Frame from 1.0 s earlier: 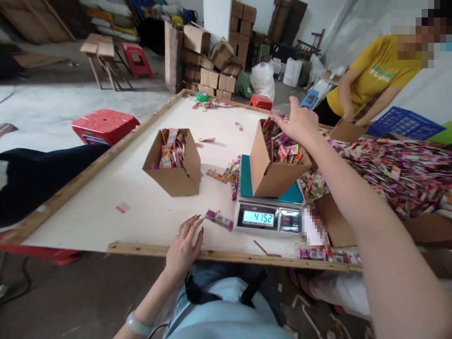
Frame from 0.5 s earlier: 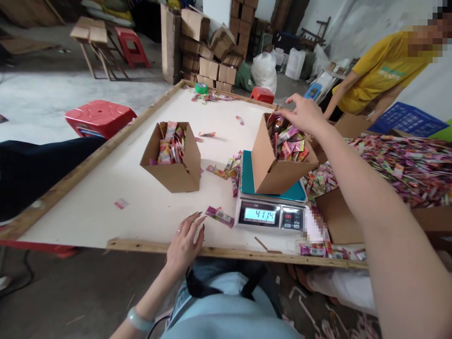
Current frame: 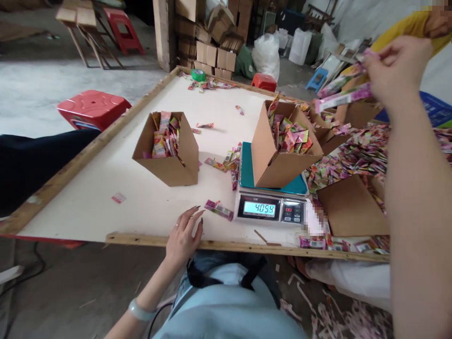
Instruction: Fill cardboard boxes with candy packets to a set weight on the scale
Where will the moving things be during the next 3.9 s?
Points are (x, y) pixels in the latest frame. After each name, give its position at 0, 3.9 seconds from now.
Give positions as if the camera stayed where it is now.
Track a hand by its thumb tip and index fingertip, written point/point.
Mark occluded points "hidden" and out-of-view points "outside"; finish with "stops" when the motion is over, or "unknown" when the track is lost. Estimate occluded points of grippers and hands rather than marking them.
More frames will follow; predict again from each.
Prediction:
left hand: (200, 221)/(203, 212) (309, 189)/(319, 195)
right hand: (365, 55)/(367, 63) (399, 230)/(394, 230)

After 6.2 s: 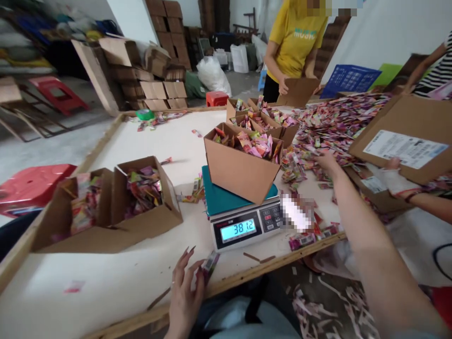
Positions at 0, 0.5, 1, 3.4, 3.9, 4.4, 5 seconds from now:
cardboard box of candy: (242, 165) (242, 165) (242, 165) (85, 247) (103, 236) (80, 238) (69, 239)
handful of candy packets: (311, 156) (263, 109) (302, 95) hidden hidden hidden hidden
left hand: (197, 271)/(203, 263) (196, 274)/(202, 265) (201, 274)/(205, 266) (118, 281)/(97, 286) (191, 264)/(176, 249) (155, 243)/(117, 239) (167, 213)/(144, 197)
right hand: (304, 156)/(305, 155) (256, 115)/(252, 105) (285, 103)/(283, 99) (61, 244)/(85, 206) (335, 159)/(324, 154) (317, 164)/(319, 160) (250, 147)/(248, 148)

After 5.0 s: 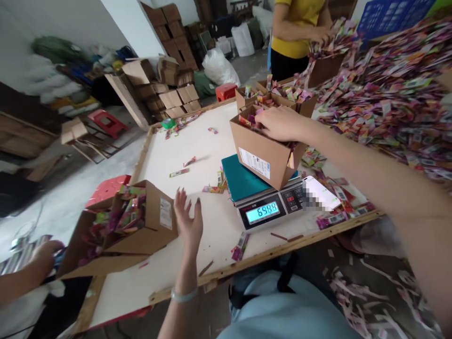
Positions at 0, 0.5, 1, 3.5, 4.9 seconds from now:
cardboard box of candy: hidden hidden hidden (251, 122) (234, 113)
left hand: (198, 199)/(178, 189) (232, 121)/(237, 112) (236, 111)/(239, 111) (194, 232)/(199, 225) (208, 136)/(229, 140)
right hand: (260, 130)/(259, 131) (258, 108)/(267, 91) (259, 103)/(266, 88) unknown

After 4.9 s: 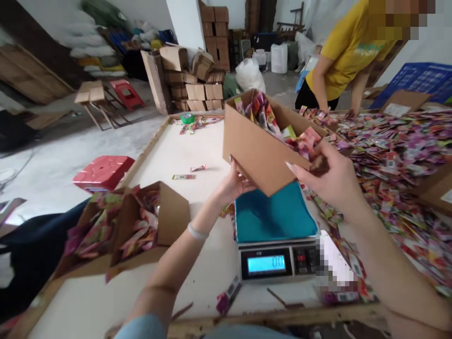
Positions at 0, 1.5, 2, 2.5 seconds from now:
cardboard box of candy: (270, 143) (274, 185) (212, 198) (164, 225)
left hand: (233, 156)/(252, 166) (222, 231)/(215, 223) (211, 242)/(205, 225) (198, 254)/(204, 259)
right hand: (285, 165)/(301, 160) (335, 189)/(332, 172) unknown

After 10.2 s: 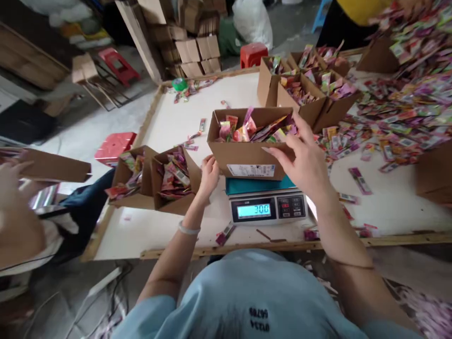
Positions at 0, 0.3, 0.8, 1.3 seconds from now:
cardboard box of candy: (175, 179) (171, 181) (148, 181) (148, 181)
left hand: (217, 160)/(218, 159) (209, 178)/(192, 170) (187, 181)/(168, 172) (226, 224)/(226, 218)
right hand: (271, 151)/(273, 140) (327, 152)/(337, 142) (305, 164)/(325, 153) (334, 147)/(338, 145)

